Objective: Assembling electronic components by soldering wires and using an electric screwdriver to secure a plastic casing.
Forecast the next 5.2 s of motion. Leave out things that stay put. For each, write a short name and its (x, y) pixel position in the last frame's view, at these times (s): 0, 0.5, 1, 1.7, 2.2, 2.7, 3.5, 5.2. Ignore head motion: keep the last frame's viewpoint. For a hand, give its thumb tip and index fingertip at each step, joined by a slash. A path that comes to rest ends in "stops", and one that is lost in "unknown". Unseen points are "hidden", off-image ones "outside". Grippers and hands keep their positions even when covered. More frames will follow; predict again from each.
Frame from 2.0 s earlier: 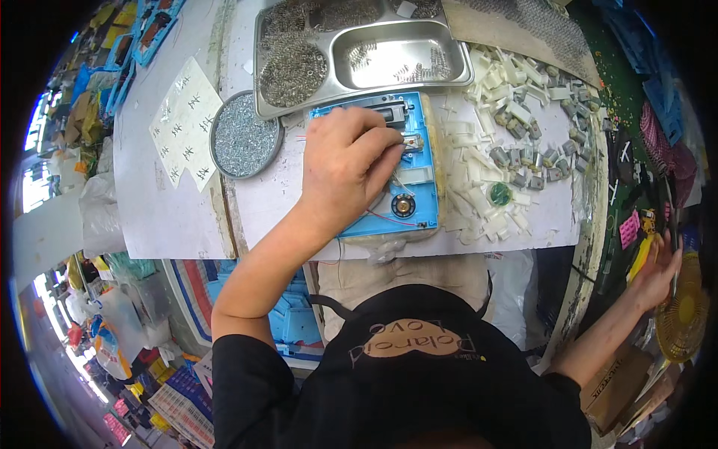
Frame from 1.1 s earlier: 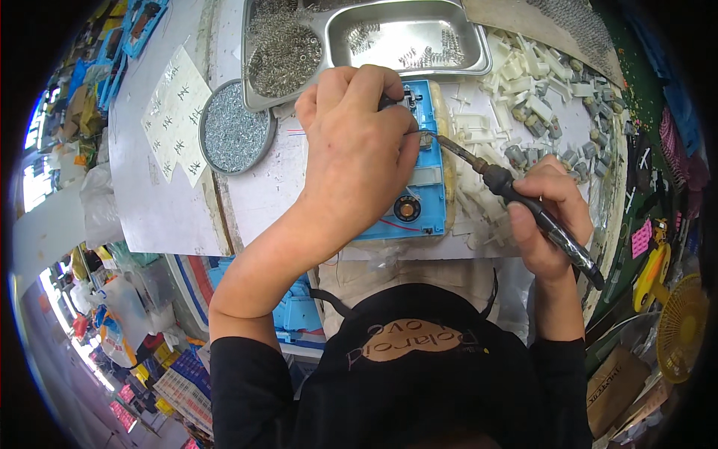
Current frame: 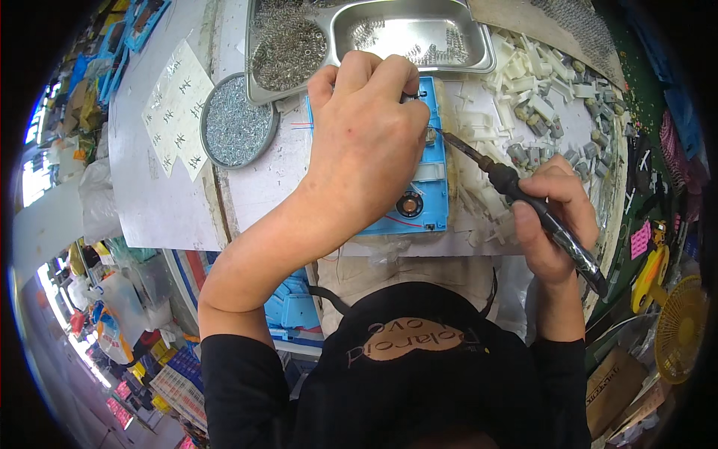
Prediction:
black soldering iron: (525, 200) (545, 206) (536, 206) (521, 204) (528, 208) (534, 205) (555, 196) (416, 100)
thin red wire: (301, 125) (301, 125) (301, 125) (301, 125) (301, 125) (301, 125) (323, 131) (375, 123)
left hand: (410, 131)/(414, 125) (399, 132)/(407, 122) (413, 148)/(415, 142) (413, 145)/(413, 142) (413, 145)/(413, 142) (413, 145)/(414, 140) (313, 144)/(306, 141) (367, 135)/(367, 125)
right hand: (509, 205)/(525, 184) (535, 219)/(551, 195) (525, 219)/(539, 194) (507, 212)/(521, 192) (515, 218)/(528, 197) (523, 220)/(553, 191) (549, 208)/(571, 191) (399, 135)/(402, 86)

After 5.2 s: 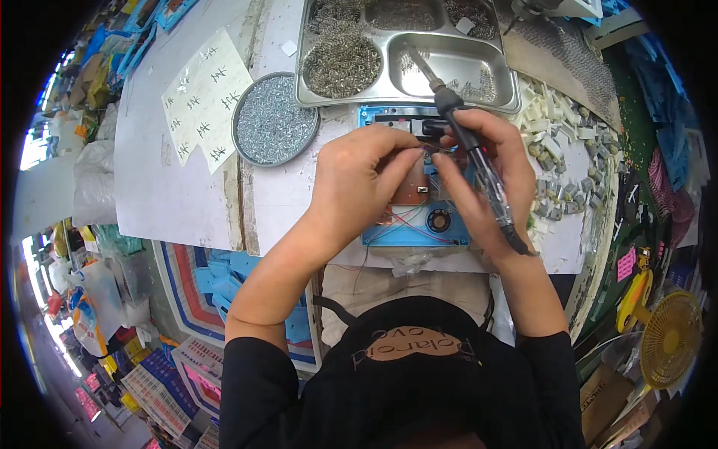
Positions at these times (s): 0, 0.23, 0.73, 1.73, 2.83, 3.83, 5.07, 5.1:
black soldering iron: (462, 130) (460, 129) (460, 127) (460, 130) (453, 141) (499, 214) (511, 213) (511, 213)
right hand: (441, 158)/(454, 117) (436, 160)/(452, 118) (435, 151)/(455, 111) (440, 154)/(454, 113) (439, 163)/(447, 130) (484, 217)/(504, 204) (496, 216)/(515, 203) (496, 217)/(516, 203)

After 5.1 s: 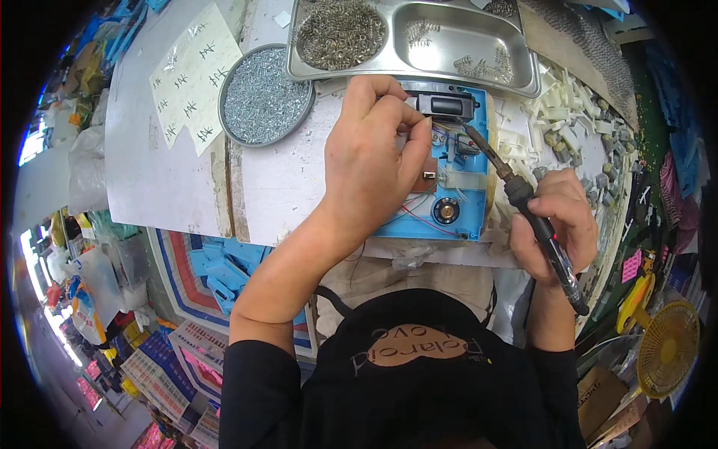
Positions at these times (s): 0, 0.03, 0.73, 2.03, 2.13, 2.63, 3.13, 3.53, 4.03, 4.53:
black soldering iron: (528, 209) (529, 209) (494, 163) (512, 192) (512, 192) (511, 192) (535, 212) (530, 209) (513, 194) (509, 191)
right hand: (510, 211)/(535, 199) (511, 211)/(535, 199) (459, 191)/(480, 143) (502, 196)/(503, 166) (501, 194)/(502, 169) (499, 192)/(500, 167) (527, 213)/(534, 189) (522, 213)/(527, 184) (503, 197)/(504, 172) (495, 192)/(497, 168)

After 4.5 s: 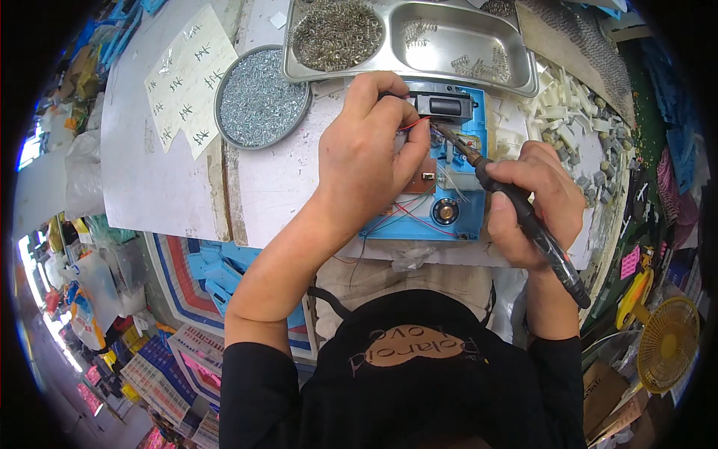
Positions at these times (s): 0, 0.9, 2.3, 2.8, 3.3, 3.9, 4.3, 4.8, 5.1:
black soldering iron: (508, 191) (513, 188) (547, 213) (547, 212) (573, 206) (502, 146) (581, 245) (530, 246) (528, 243)
left hand: (422, 130)/(409, 125) (422, 127)/(409, 123) (412, 127)/(404, 120) (414, 129)/(404, 120) (445, 180)/(451, 169) (447, 169)/(443, 161) (435, 188)/(443, 180) (429, 187)/(437, 181) (428, 189)/(437, 181)
right hand: (495, 192)/(496, 168) (500, 188)/(505, 165) (540, 220)/(556, 194) (540, 221)/(555, 192) (559, 227)/(580, 191) (470, 172)/(488, 125) (568, 257)/(581, 232) (517, 252)/(524, 235) (514, 248)/(522, 231)

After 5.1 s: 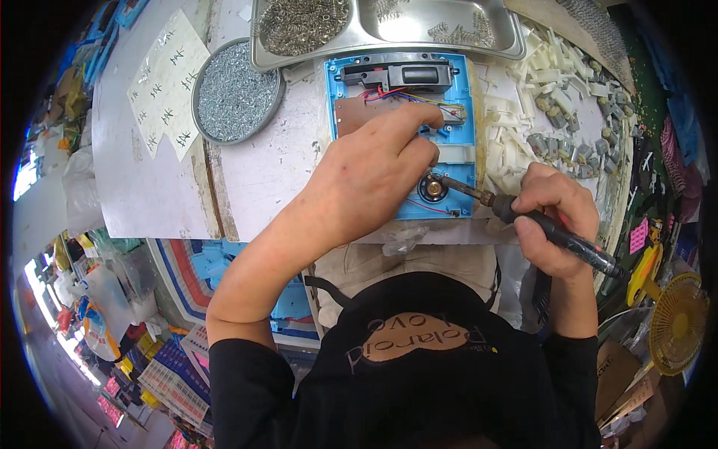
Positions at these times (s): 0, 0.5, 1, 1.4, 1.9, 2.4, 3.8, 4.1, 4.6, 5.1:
black soldering iron: (527, 218) (546, 220) (537, 218) (535, 216) (532, 214) (539, 225) (677, 260) (674, 205) hidden hidden
left hand: (416, 166)/(423, 157) (417, 166)/(423, 158) (416, 173)/(426, 165) (413, 174)/(424, 168) (412, 176)/(423, 167) (413, 175)/(424, 167) (370, 166)/(391, 155) (373, 172)/(393, 157) (423, 148)/(420, 117) (428, 152)/(439, 111)
right hand: (513, 224)/(520, 204) (536, 226)/(543, 205) (524, 221)/(531, 202) (524, 226)/(532, 204) (519, 218)/(523, 200) (524, 227)/(536, 212) (686, 264)/(683, 264) (680, 205)/(677, 196) (461, 116)/(477, 114) (455, 112)/(477, 111)

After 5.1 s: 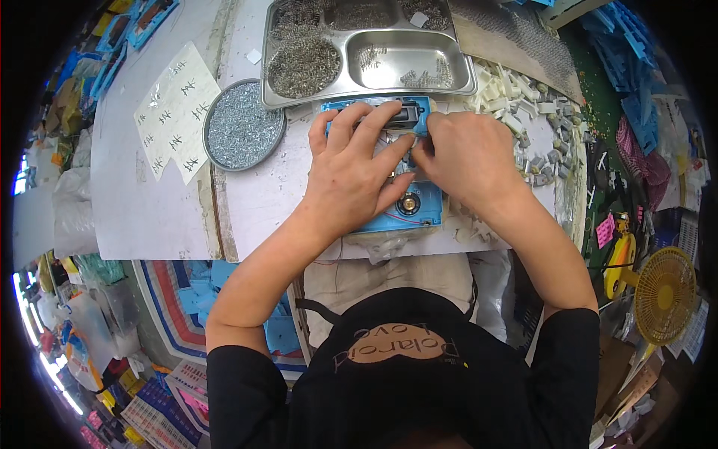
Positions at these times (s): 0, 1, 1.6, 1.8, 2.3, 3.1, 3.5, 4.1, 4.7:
blue plastic casing cover: hidden hidden hidden hidden hidden (625, 97) (478, 43) (402, 159) (380, 163)
left hand: (402, 177)/(409, 143) (400, 177)/(409, 144) (384, 167)/(391, 144) (388, 149)/(394, 134) (407, 131)/(408, 105) (395, 136)/(410, 95) (463, 117)/(433, 62) (385, 179)/(338, 111) (360, 195)/(316, 143)
right hand: (422, 143)/(440, 141) (428, 141)/(437, 149) (515, 81)/(518, 73) (638, 56)/(645, 51) unknown

